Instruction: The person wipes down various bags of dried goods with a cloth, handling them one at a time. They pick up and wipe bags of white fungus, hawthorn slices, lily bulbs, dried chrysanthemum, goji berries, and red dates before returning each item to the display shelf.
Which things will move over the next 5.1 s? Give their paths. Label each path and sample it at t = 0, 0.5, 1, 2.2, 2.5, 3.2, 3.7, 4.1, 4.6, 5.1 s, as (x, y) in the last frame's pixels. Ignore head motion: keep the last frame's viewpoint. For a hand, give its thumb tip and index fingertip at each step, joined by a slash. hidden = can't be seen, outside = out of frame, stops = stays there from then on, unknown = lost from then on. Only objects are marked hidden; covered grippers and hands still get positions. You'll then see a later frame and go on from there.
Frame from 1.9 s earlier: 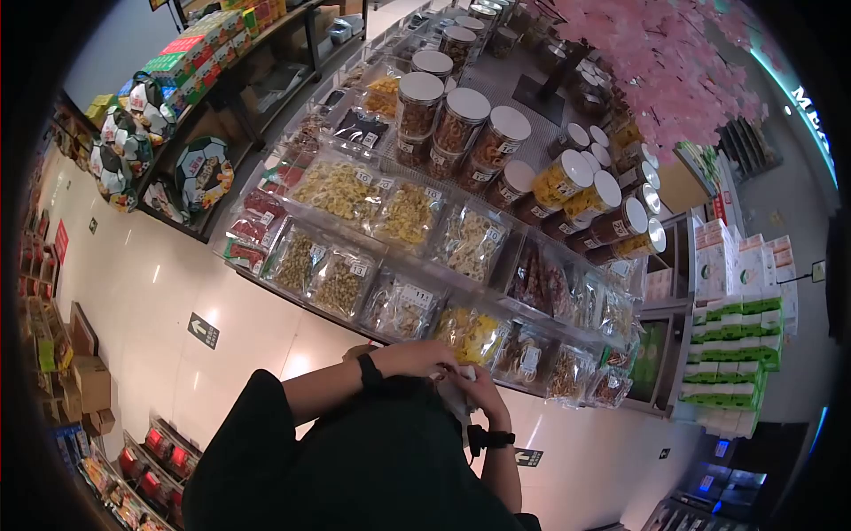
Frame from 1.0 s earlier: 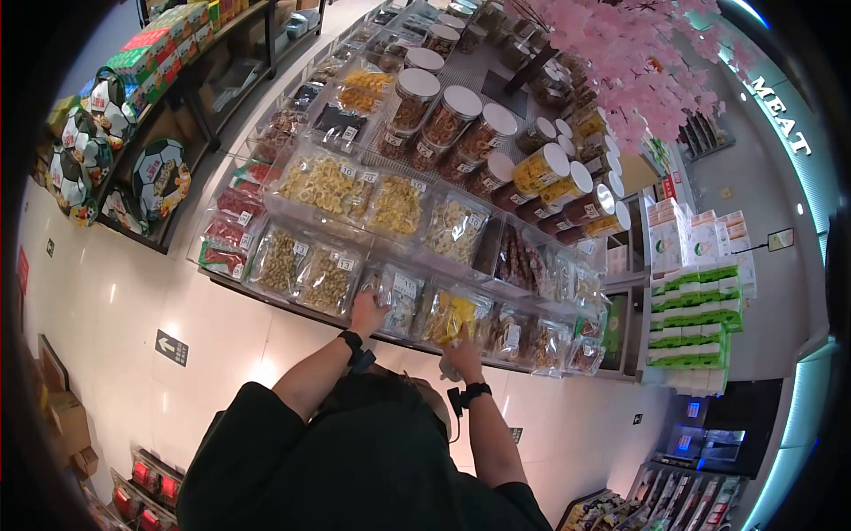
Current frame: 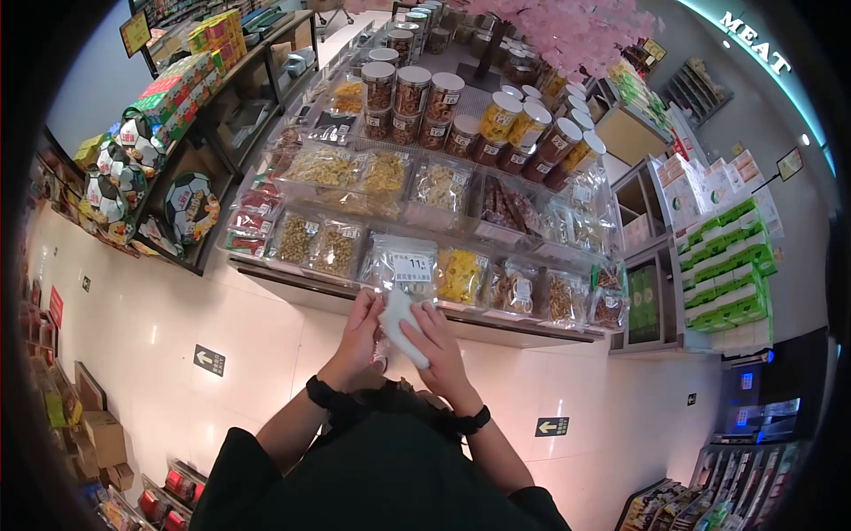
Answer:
white cleaning cloth: (403, 328) (358, 382) (428, 396) (431, 368) (385, 384) (432, 321) (439, 300) (421, 296) (395, 334) (362, 367)
clear bag of white fungus: (400, 281) (368, 335) (385, 385) (387, 383) (350, 346) (394, 321) (394, 267) stops
left hand: (379, 301)/(384, 301) (350, 360)/(355, 359) (345, 391)/(347, 390) (370, 381)/(397, 361) (342, 352)/(369, 335) (383, 313)/(376, 302) (392, 266)/(384, 261) (411, 286)/(417, 267) (384, 342)/(399, 333) (350, 379)/(367, 369)
right hand: (416, 345)/(408, 316) (387, 405)/(363, 380) (419, 398)/(413, 380) (410, 396)/(425, 358) (374, 410)/(377, 372) (420, 317)/(413, 312) (437, 291)/(441, 289) (416, 296)/(419, 292) (385, 338)/(388, 322) (353, 368)/(357, 352)

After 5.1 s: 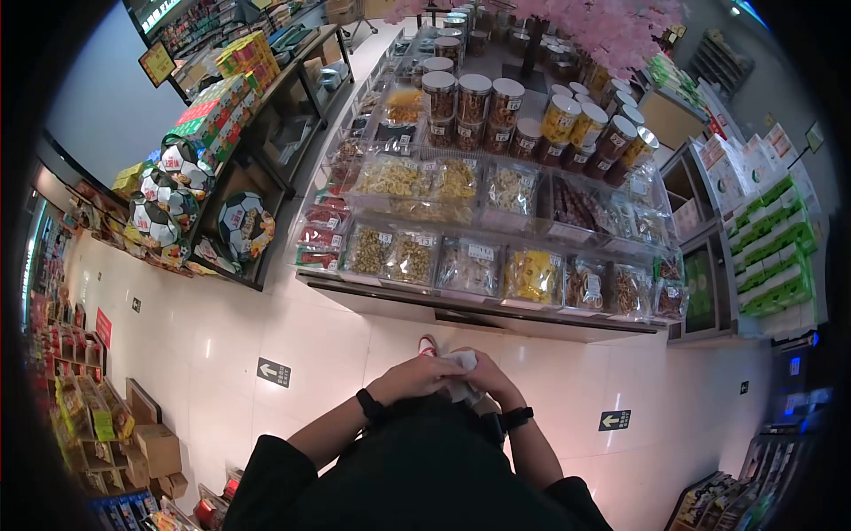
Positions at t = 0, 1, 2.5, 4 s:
white cleaning cloth: (459, 372) (441, 389) (408, 328) (396, 356)
left hand: (449, 384)/(466, 374) (396, 271)/(395, 265) (385, 305)/(405, 295) (399, 342)/(413, 344)
right hand: (449, 374)/(450, 357) (439, 385)/(448, 379) (434, 343)/(429, 332) (407, 351)/(416, 342)

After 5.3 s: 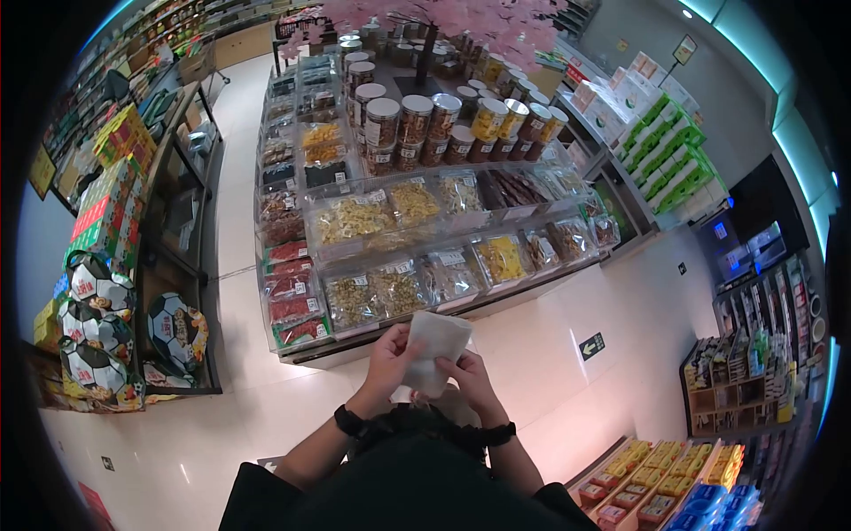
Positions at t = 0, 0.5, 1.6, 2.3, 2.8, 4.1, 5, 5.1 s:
white cleaning cloth: (433, 352) (452, 309) (459, 225) (448, 250) (428, 235) (430, 271) (416, 225) (408, 235)
clear bag of greenish dried buds: (399, 288) (399, 288) (402, 278) (402, 279) (399, 281) (374, 282) (394, 274) (390, 280)
left hand: (421, 340)/(420, 332) (398, 303)/(399, 297) (396, 273)/(398, 274) (372, 264)/(382, 259) (404, 244)/(415, 233) (356, 244)/(388, 231) (422, 245)/(385, 220) (396, 241)/(372, 229)
right hand: (437, 365)/(433, 351) (476, 299)/(463, 297) (462, 235)/(459, 219) (451, 260)/(443, 248) (431, 261)/(427, 227) (443, 289)/(428, 263) (430, 233)/(415, 223) (424, 243)/(407, 228)

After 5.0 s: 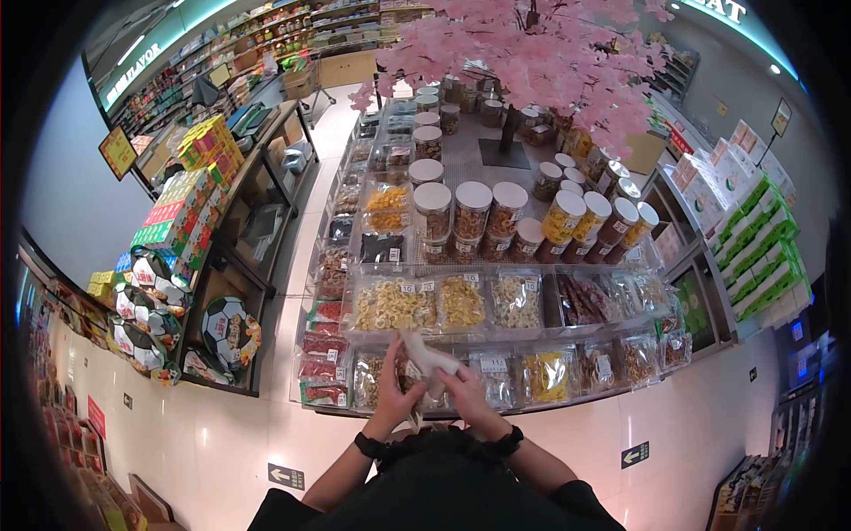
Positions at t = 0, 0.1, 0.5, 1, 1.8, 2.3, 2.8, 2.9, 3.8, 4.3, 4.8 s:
white cleaning cloth: (428, 356) (414, 367) (427, 400) (470, 372) (492, 376) (483, 377) (414, 352) (417, 373) (428, 365) (369, 366) (341, 359)
clear bag of greenish dried buds: (408, 385) (406, 385) (387, 378) (418, 379) (427, 382) stops
clear bag of greenish dried buds: (367, 380) (367, 380) (367, 380) (367, 380) (379, 378) (366, 378) (394, 338) (388, 344) (357, 358) (344, 334) (348, 354)
left hand: (425, 382)/(399, 341) (401, 369)/(389, 341) (367, 356)/(378, 348) (395, 376)/(394, 367) (381, 380)/(359, 370) (364, 378)/(350, 366) (377, 354)/(385, 342) (372, 353)/(381, 341) (325, 351)/(345, 335) (325, 354)/(310, 330) (296, 366)/(336, 347)
right hand: (439, 371)/(429, 352) (427, 380)/(417, 357) (439, 403)/(419, 393) (477, 376)/(466, 368) (493, 381)/(491, 374) (486, 378)/(482, 372) (430, 382)/(402, 361) (435, 398)/(406, 383) (432, 384)/(423, 359) (353, 380)/(356, 347) (340, 383)/(322, 351)

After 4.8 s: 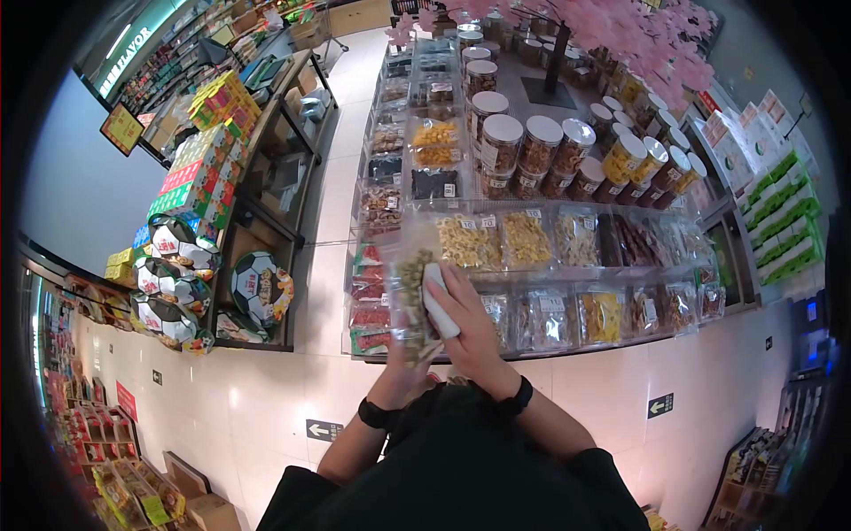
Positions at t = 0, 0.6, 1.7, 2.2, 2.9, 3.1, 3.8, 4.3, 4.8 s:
white cleaning cloth: (437, 301) (441, 295) (544, 323) (577, 325) (608, 365) (611, 303) (531, 279) (528, 295) (523, 274)
clear bag of greenish dried buds: (414, 297) (427, 333) (435, 324) stops
clear bag of yellow dried petals: (525, 239) (525, 239) (525, 239) (531, 234) (453, 298) (459, 288) (501, 297) (476, 247) (504, 253)
left hand: (379, 315)/(416, 290) (407, 320)/(442, 307) (490, 301)/(482, 287) (533, 247)/(512, 235) (454, 328)/(438, 311) (449, 325)/(437, 306) (493, 305)/(495, 288) (444, 271)/(454, 258) (497, 285)/(491, 237)
right hand: (435, 329)/(417, 295) (436, 315)/(435, 279) (543, 330)/(542, 313) (577, 329)/(575, 315) (611, 360)/(609, 347) (611, 313)/(613, 291) (527, 302)/(525, 265) (524, 295)/(517, 280) (514, 301)/(519, 255)

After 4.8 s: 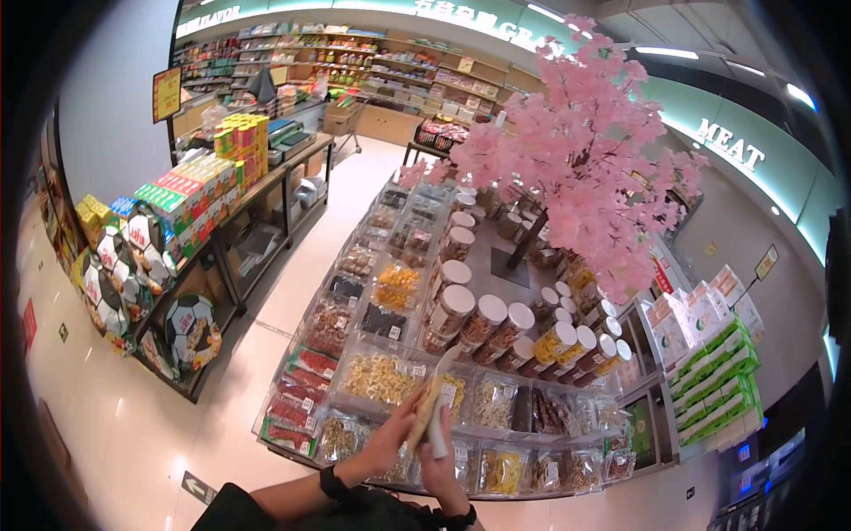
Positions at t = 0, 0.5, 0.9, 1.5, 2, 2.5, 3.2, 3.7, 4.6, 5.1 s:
white cleaning cloth: (439, 422) (443, 412) (441, 403) (454, 387) (474, 400) (503, 447) (500, 477) (491, 472) (419, 400) (401, 430)
clear bag of yellow dried petals: (428, 402) (426, 407) (413, 414) (421, 416) (443, 416) (448, 375) (451, 390) stops
clear bag of pale dried chrysanthemums: (376, 377) (376, 377) (376, 377) (376, 377) (376, 377) (376, 377) (379, 377) (387, 371) (399, 398) (365, 374)
left hand: (417, 425)/(422, 388) (418, 415)/(429, 400) (405, 408)/(422, 397) (387, 394)/(426, 393) (415, 404)/(431, 400) (436, 403)/(433, 381) (384, 391)/(367, 364) (380, 388)/(380, 390) (371, 427)/(382, 419) (337, 413)/(348, 404)
right hand: (426, 440)/(440, 407) (425, 433)/(444, 397) (425, 413)/(436, 386) (442, 399)/(450, 373) (469, 408)/(475, 385) (499, 445)/(503, 436) (501, 477)/(506, 467) (500, 468)/(506, 458) (411, 418)/(414, 391) (394, 452)/(389, 428)

